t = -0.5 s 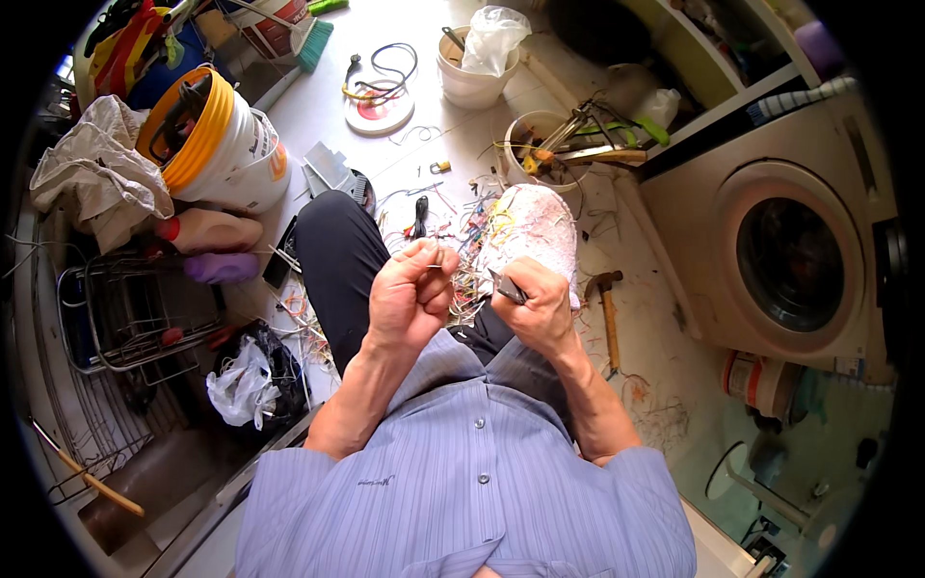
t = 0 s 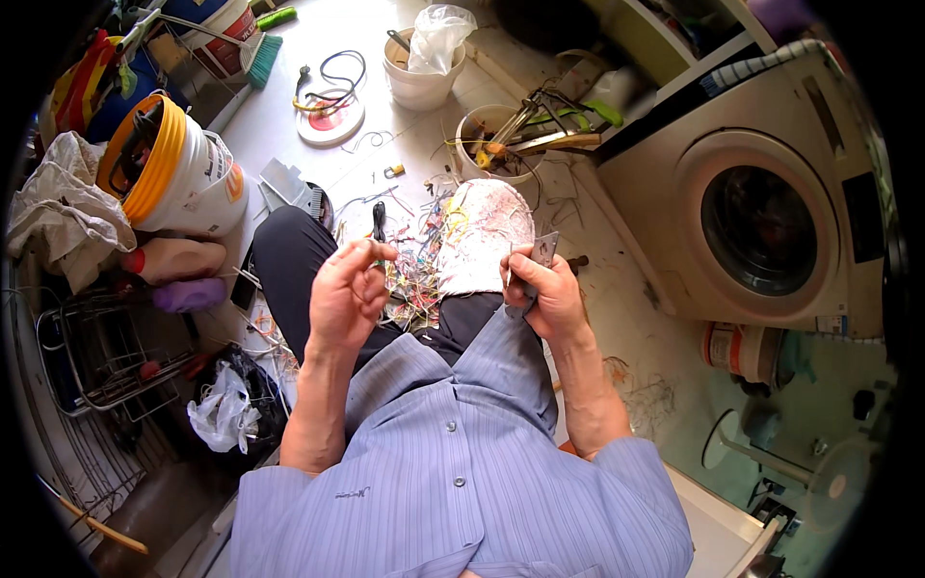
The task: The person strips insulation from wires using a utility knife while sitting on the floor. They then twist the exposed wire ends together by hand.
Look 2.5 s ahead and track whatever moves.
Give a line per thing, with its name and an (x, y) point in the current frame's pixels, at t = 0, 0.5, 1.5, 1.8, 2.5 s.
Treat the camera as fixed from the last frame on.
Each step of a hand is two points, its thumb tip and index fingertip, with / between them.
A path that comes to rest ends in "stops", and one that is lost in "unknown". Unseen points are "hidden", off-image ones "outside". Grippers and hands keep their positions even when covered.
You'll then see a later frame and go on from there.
metal utility knife: (538, 266) (515, 256) (538, 244) (558, 242) (432, 271)
thin wire piece: (509, 269) (471, 286) (471, 292) (403, 261) (372, 258)
left hand: (359, 240)/(375, 250) (448, 288)/(447, 274) (438, 300)/(439, 306) (385, 258)/(394, 266) (328, 205)/(344, 206)
right hand: (515, 258)/(508, 264) (484, 258)/(479, 261) (512, 232)/(509, 234) (531, 231)/(528, 231) (404, 289)/(397, 284)

